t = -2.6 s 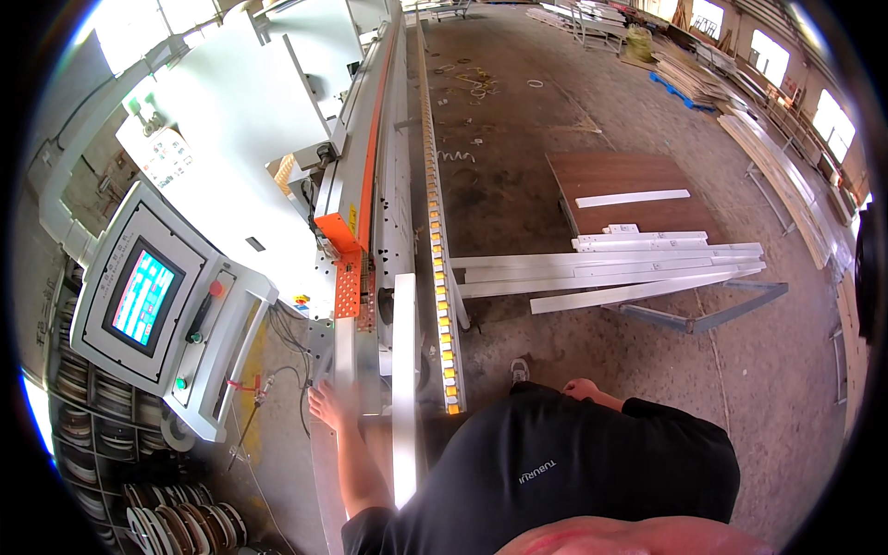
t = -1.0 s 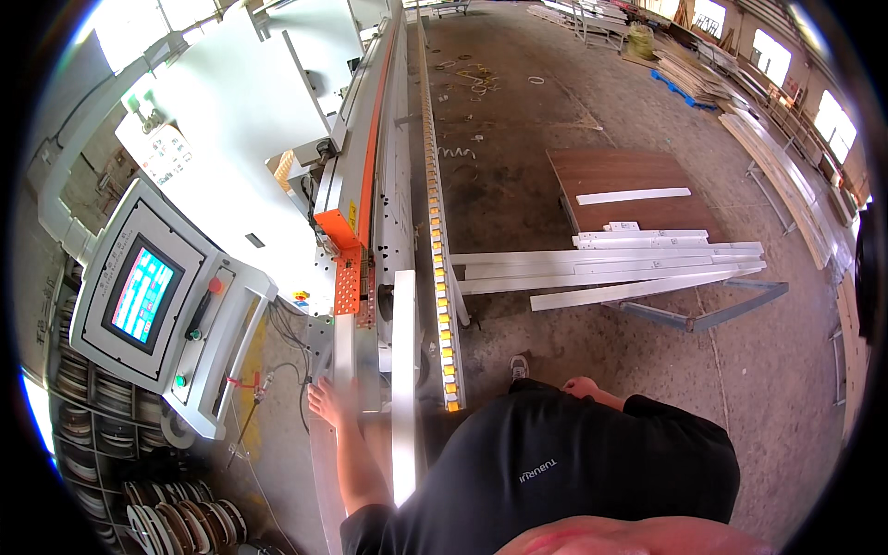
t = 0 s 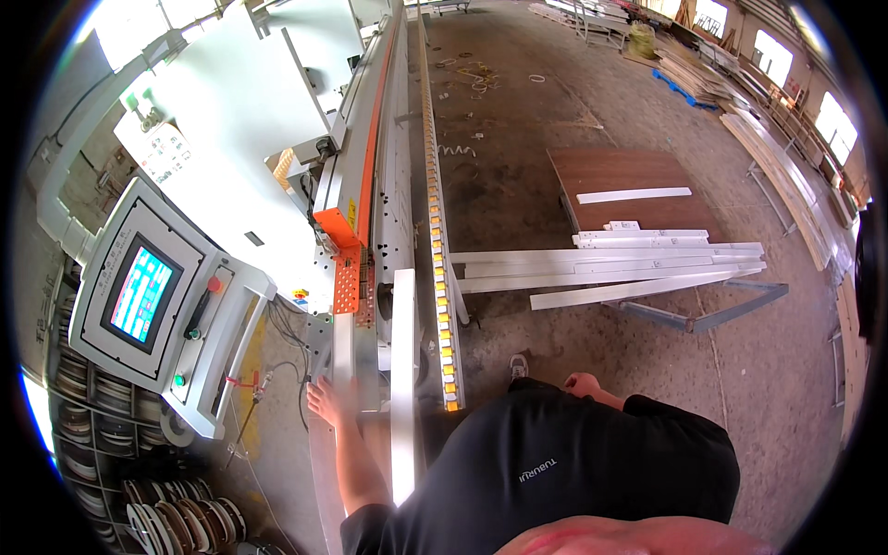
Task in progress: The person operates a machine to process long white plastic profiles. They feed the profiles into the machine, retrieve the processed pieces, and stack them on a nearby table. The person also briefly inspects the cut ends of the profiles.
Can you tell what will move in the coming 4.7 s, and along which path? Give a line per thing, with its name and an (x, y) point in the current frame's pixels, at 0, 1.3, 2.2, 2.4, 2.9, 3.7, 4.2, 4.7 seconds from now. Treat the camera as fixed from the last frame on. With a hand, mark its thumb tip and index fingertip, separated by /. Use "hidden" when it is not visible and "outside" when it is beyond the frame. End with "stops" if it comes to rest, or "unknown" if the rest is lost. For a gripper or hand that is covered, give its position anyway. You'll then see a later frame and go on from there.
long white strip: (344, 395) (344, 393) (347, 447) (345, 447) (346, 427) (343, 390) (343, 362) (343, 345)
long white strip with drilled holes: (402, 388) (402, 388) (402, 388) (402, 388) (402, 388) (402, 388) (402, 388) (409, 429)
left hand: (354, 382)/(318, 378) (355, 380)/(320, 376) (382, 521)/(351, 524) (380, 543)/(353, 546) (376, 510)/(352, 508) (369, 473)/(357, 469) (363, 422)/(351, 417) (408, 416)/(385, 404)
right hand: (566, 391)/(566, 385) (563, 388)/(562, 390) (377, 405)/(369, 381) (354, 406)/(354, 384) (354, 368)/(357, 351) (398, 366)/(393, 361) (444, 369)/(440, 366) (473, 363)/(468, 358)

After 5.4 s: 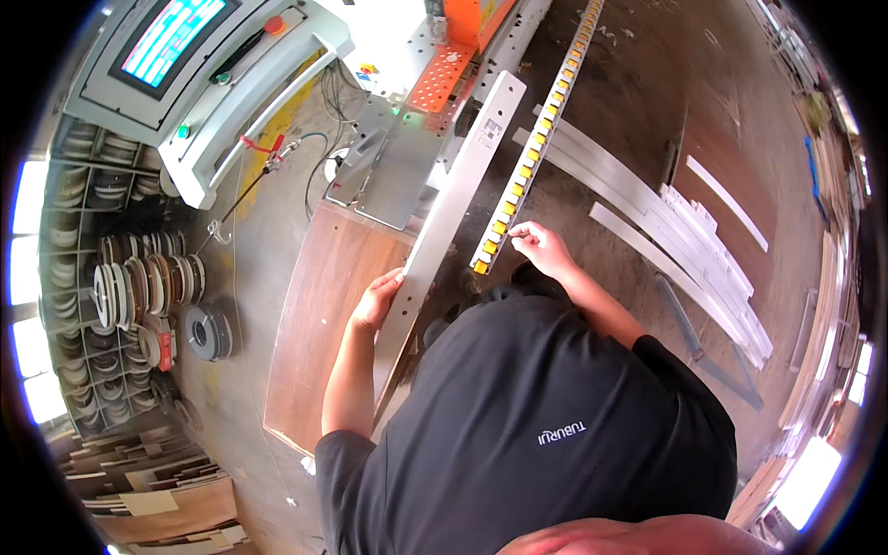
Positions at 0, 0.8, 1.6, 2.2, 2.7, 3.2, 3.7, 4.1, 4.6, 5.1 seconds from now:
long white strip with drilled holes: (434, 239) (446, 246) (471, 234) (496, 227) (507, 231) (509, 239) (512, 239) (509, 242) (503, 281) (505, 277)
left hand: (403, 277)/(420, 274) (403, 282)/(427, 285) (409, 284)/(428, 291) (435, 274)/(438, 279) (461, 257)/(457, 263) (461, 267)/(454, 270) (459, 264)/(453, 264) (460, 274)/(450, 278) (471, 293)/(461, 288) (468, 292)/(458, 288)
right hand: (516, 242)/(514, 234) (521, 246)/(519, 242) (510, 189)/(503, 185) (508, 197)/(514, 191) (517, 195)/(519, 191) (518, 204)/(517, 199) (519, 207)/(518, 200) (527, 225)/(544, 221) (538, 256)/(541, 251) (531, 256)/(536, 248)

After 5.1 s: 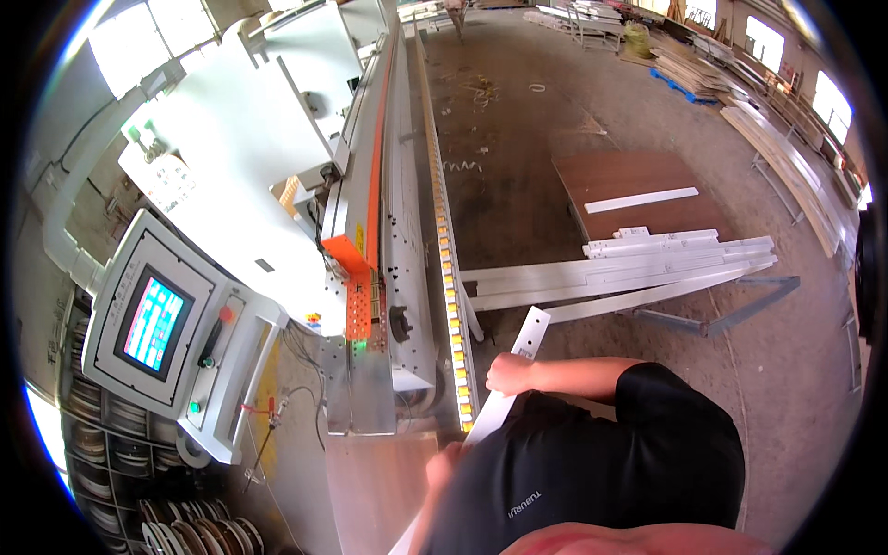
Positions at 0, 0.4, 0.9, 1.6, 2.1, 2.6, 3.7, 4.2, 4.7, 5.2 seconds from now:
long white strip with drilled holes: (487, 419) (484, 421) (480, 417) (481, 420) (480, 420) (479, 421) (415, 437) (398, 440) (410, 440) (405, 452)
left hand: (470, 446)/(463, 449) (466, 448)/(461, 449) (461, 453)/(457, 454) (460, 455)/(457, 457) (460, 454)/(456, 457) (458, 454)/(456, 456) (405, 460)/(402, 463) (406, 464)/(386, 461) (421, 476)/(395, 465) (471, 422)/(460, 411)
right hand: (503, 391)/(503, 383) (498, 390)/(498, 383) (489, 377)/(491, 369) (487, 397)/(487, 390) (484, 396)/(484, 391) (483, 395)/(484, 391) (536, 396)/(537, 390) (554, 401)/(554, 396) (553, 401)/(554, 395) (555, 375)/(556, 374)

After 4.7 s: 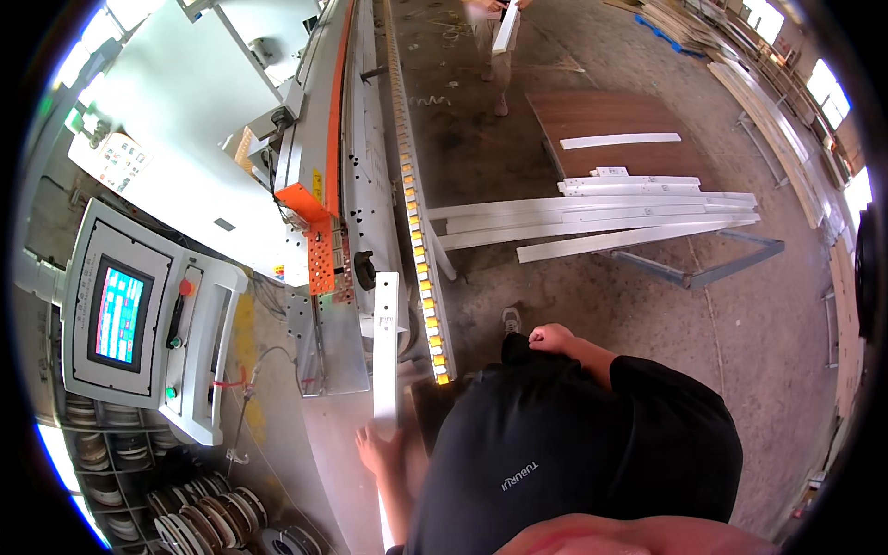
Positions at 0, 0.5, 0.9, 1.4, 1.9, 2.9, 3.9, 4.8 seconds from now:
long white strip: (508, 24) (508, 24) (508, 24) (500, 15) (517, 124) (484, 170) (452, 224) (484, 254)
left hand: (400, 433)/(373, 423) (446, 375)/(434, 363) (463, 341)/(457, 327) (477, 282)/(470, 269) (490, 260)/(458, 239) (453, 396)/(424, 380) (452, 426)/(412, 410) (385, 423)/(382, 424)
right hand: (531, 347)/(531, 341) (532, 320)/(532, 319) (529, 213)/(521, 227) (517, 132)/(512, 138) (502, 182)/(498, 186) (471, 202)/(466, 205) (460, 245)/(445, 240) (465, 290)/(437, 252)

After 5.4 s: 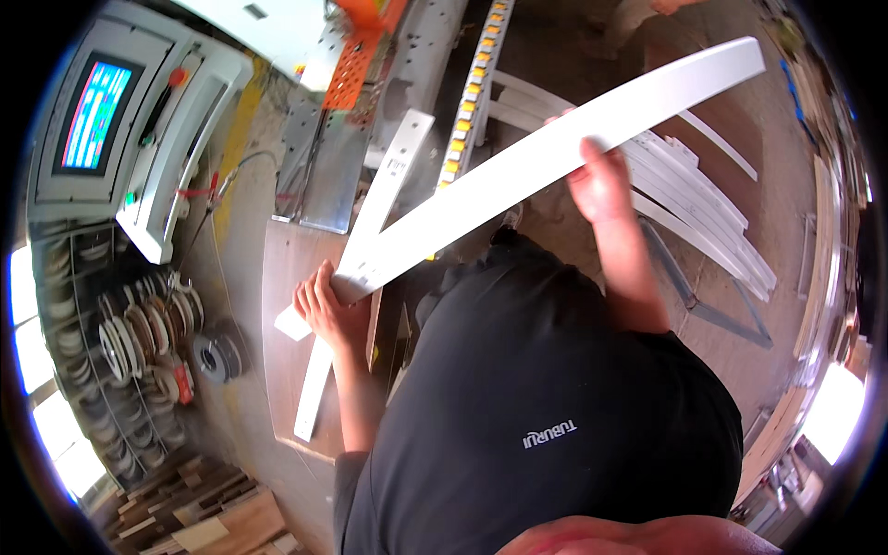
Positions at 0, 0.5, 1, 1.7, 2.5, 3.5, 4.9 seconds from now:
long white strip with drilled holes: (350, 264) (350, 264) (350, 264) (350, 264) (350, 264) (351, 288) (361, 261)
long white strip: (524, 169) (534, 173) (553, 206) (553, 194) (474, 224) (412, 262) (412, 262)
left hand: (362, 281)/(326, 263) (359, 285)/(329, 271) (355, 263)/(318, 251) (341, 296)/(317, 280) (414, 319)/(396, 294) (364, 296)/(336, 286) (343, 296)/(321, 280)
right hand: (585, 142)/(570, 112) (667, 118)/(638, 105) (732, 189)/(712, 137) (656, 165)/(627, 133) (504, 176)/(496, 174) (463, 204)/(478, 212) (419, 169)/(419, 176)

